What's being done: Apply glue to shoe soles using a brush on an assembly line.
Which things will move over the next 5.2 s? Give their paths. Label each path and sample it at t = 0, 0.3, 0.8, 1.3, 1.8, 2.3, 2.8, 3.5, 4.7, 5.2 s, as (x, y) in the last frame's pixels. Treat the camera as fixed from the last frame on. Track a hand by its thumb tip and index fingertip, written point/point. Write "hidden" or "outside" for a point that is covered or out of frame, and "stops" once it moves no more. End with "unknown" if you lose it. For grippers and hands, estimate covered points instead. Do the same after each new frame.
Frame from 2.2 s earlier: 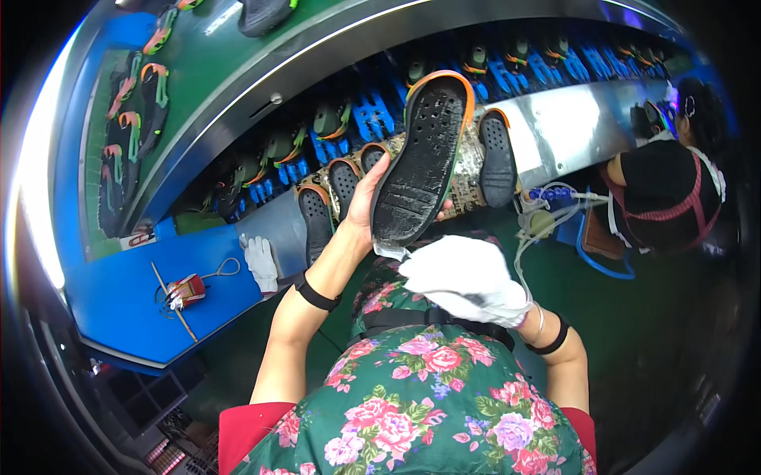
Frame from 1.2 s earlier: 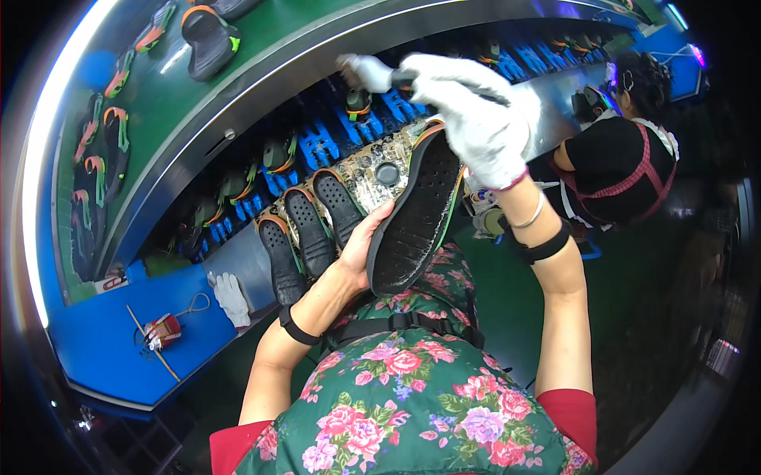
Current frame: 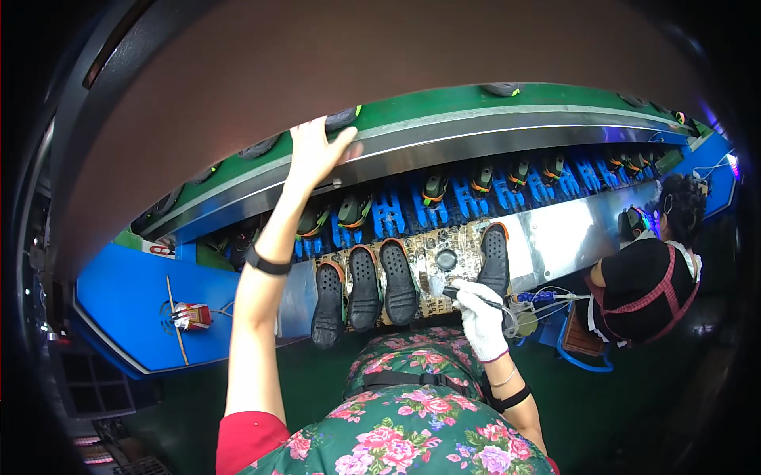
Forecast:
glue brush with feed tube: (449, 291) (449, 292) (470, 298) (492, 280) (473, 252) (450, 256) (464, 222) (442, 237) (428, 281) (441, 279)
black sole with orange and green trim: (305, 153) (272, 125) stops
black sole with orange and green trim: (340, 118) (403, 99) (484, 85) (438, 96) (402, 277) (440, 292) (450, 272) (436, 268) (432, 243) (441, 229)
left hand: (344, 128)/(330, 102) (331, 98)/(331, 83) (465, 97)/(465, 85) (340, 114)/(331, 97) (361, 211)/(371, 221) (388, 267)/(447, 286) (401, 259)/(451, 258) (385, 257)/(439, 252) (372, 235)/(440, 250) (364, 226)/(435, 229)
right hand: (465, 297)/(463, 285) (462, 298)/(462, 285) (482, 304)/(483, 293) (503, 288)/(500, 276) (484, 272)/(486, 253) (466, 275)/(461, 262) (467, 272)/(465, 249) (447, 293)/(443, 271) (448, 307)/(442, 296) (448, 313)/(443, 301)

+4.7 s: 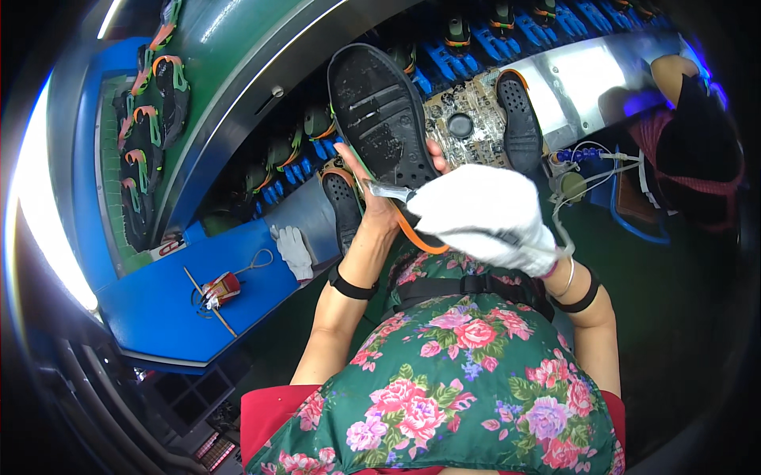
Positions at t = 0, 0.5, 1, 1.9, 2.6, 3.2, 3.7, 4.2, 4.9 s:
glue brush with feed tube: (404, 195) (423, 185) (422, 201) (437, 201) (440, 205) (450, 193) (435, 226) (464, 180) (431, 175)
black sole with orange and green trim: (386, 145) (378, 128) (365, 122) (360, 113) (375, 110) (416, 116) (466, 139) (420, 158) (399, 149)
left hand: (331, 146)/(426, 133) (310, 144)/(407, 109) (292, 153)/(397, 104) (279, 152)/(399, 100) (291, 138)/(402, 84) (311, 105)/(436, 73) (397, 103)/(458, 111) (396, 144)/(425, 143) (359, 167)/(399, 144)
right hand: (443, 224)/(428, 213) (447, 229)/(431, 221) (452, 231)/(447, 222) (465, 232)/(455, 220) (466, 240)/(464, 233) (475, 231)/(468, 220) (464, 261)/(453, 258) (473, 193)/(468, 175) (447, 218)/(438, 204)

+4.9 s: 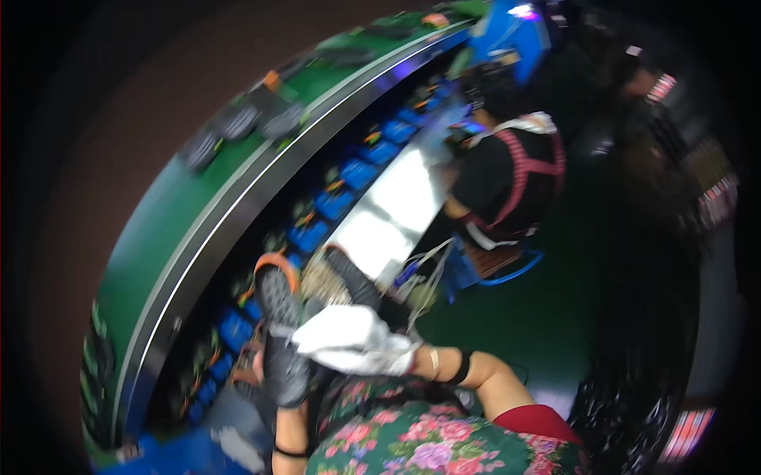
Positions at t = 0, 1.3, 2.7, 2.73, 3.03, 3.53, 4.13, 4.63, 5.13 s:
glue brush with feed tube: (295, 335) (265, 336) (285, 391) (287, 396) (292, 397) (297, 397) (302, 383) (290, 340) (309, 337)
black sole with orange and green trim: (282, 330) (270, 331) (236, 336) (235, 335) (242, 330) (268, 323) (268, 314) (229, 346) (121, 340)
black sole with orange and green trim: (200, 148) (200, 148) (200, 148) (200, 148) (200, 148) (200, 148) (200, 148) (200, 148) (188, 173)
left hand: (259, 352)/(280, 327) (259, 345)/(296, 317) (220, 348)/(252, 306) (219, 348)/(251, 307) (215, 345)/(258, 302) (240, 337)/(281, 310) (251, 327)/(290, 307) (214, 371)/(249, 331) (113, 352)/(120, 312)
right hand: (318, 356)/(306, 349) (295, 362)/(277, 359) (316, 401)/(303, 398) (319, 403)/(306, 400) (320, 402)/(311, 402) (330, 407)/(314, 405) (323, 384)/(317, 378) (309, 338)/(303, 335) (322, 333)/(315, 324)

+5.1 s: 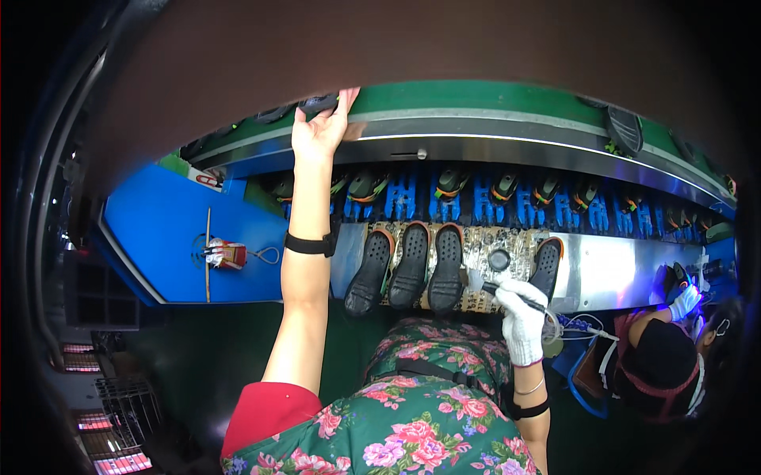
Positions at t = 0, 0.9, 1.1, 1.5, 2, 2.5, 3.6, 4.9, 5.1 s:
glue brush with feed tube: (490, 287) (515, 302) (541, 302) (497, 288) (488, 295) (494, 275) (471, 302) (475, 310) (482, 306)
black sole with orange and green trim: (319, 104) (332, 81) stops
black sole with orange and green trim: (539, 76) (519, 92) (435, 163) (448, 319) (473, 314) (494, 304) (477, 278) (492, 251) (494, 246)
left hand: (297, 105)/(345, 87) (469, 86)/(460, 71) (331, 121)/(335, 101) (444, 231)/(457, 244) (423, 266)/(490, 303) (447, 271)/(504, 285) (423, 249)/(488, 265) (410, 215)/(494, 235) (405, 211)/(493, 226)
right hand: (502, 297)/(505, 285) (524, 313)/(527, 302) (555, 312)/(560, 302) (511, 306)/(515, 286) (498, 315)/(499, 299) (486, 327)/(490, 300) (476, 340)/(472, 330) (479, 343)/(481, 334) (484, 339)/(484, 330)

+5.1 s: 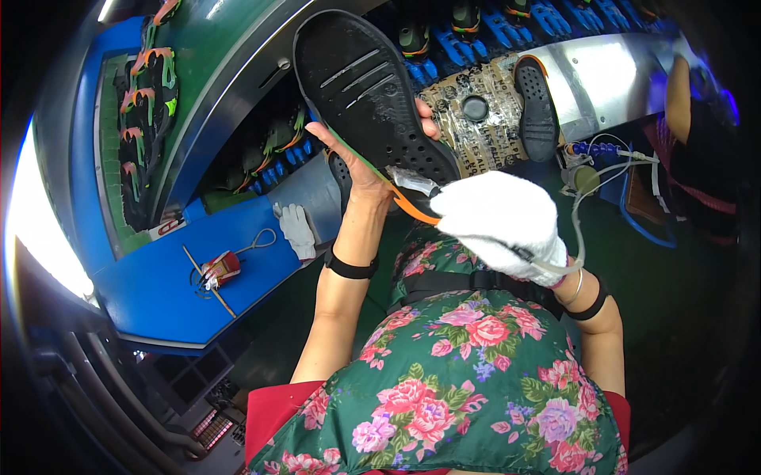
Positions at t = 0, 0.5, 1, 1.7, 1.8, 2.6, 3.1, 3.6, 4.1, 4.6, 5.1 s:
glue brush with feed tube: (430, 189) (437, 197) (451, 194) (454, 201) (455, 209) (438, 231) (479, 184) (487, 168) (484, 149) (486, 87) (456, 130)
black sole with orange and green trim: (371, 113) (370, 103) (379, 95) (394, 97) (398, 98) (464, 131) (458, 133) (468, 153) (459, 129) (478, 140) (458, 125)
left hand: (292, 136)/(398, 84) (287, 135)/(403, 75) (285, 131)/(417, 64) (303, 121)/(426, 72) (312, 111)/(433, 73) (399, 88)/(482, 111) (401, 77)/(482, 102) (452, 148)/(471, 139) (394, 147)/(466, 144) (441, 149)/(502, 144) (426, 137)/(495, 129)
right hand: (460, 228)/(444, 222) (464, 233)/(462, 224) (478, 229)/(478, 221) (479, 235)/(479, 228) (480, 239)/(481, 233) (470, 261)/(453, 257) (508, 196)/(507, 189) (513, 188)/(511, 182) (511, 179)/(508, 170) (511, 176)/(490, 143) (493, 202)/(476, 169)

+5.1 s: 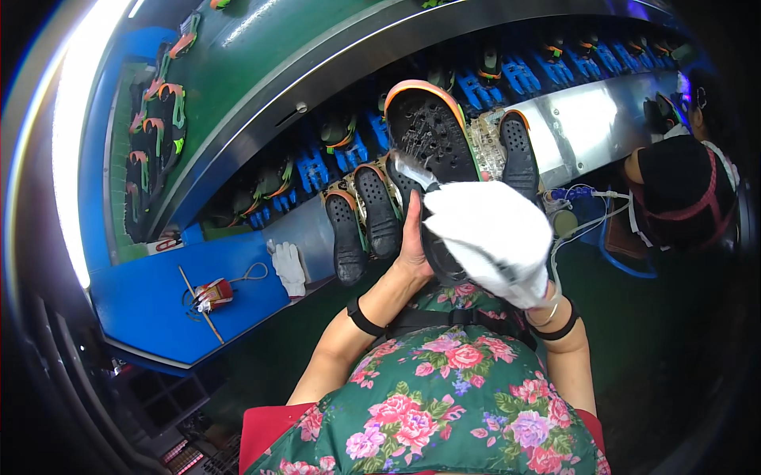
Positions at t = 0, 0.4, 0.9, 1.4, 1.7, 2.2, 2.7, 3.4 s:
glue brush with feed tube: (429, 184) (426, 193) (426, 189) (424, 228) (428, 241) (440, 222) (429, 262) (452, 193)
black sole with orange and green trim: (436, 178) (415, 162) (393, 145) (390, 141) (402, 141) (451, 151) (478, 159) (437, 171)
left hand: (407, 188)/(469, 181) (380, 175)/(448, 149) (353, 161)/(435, 130) (346, 156)/(423, 122) (348, 154)/(430, 122) (386, 149)/(457, 140) (412, 164)/(452, 160) (401, 182)/(451, 178)
right hand: (459, 245)/(443, 218) (454, 233)/(446, 220) (447, 238)/(432, 224) (449, 254)/(444, 249) (457, 266)/(446, 257) (461, 260)/(448, 253) (455, 293)/(442, 289) (478, 212)/(469, 203)

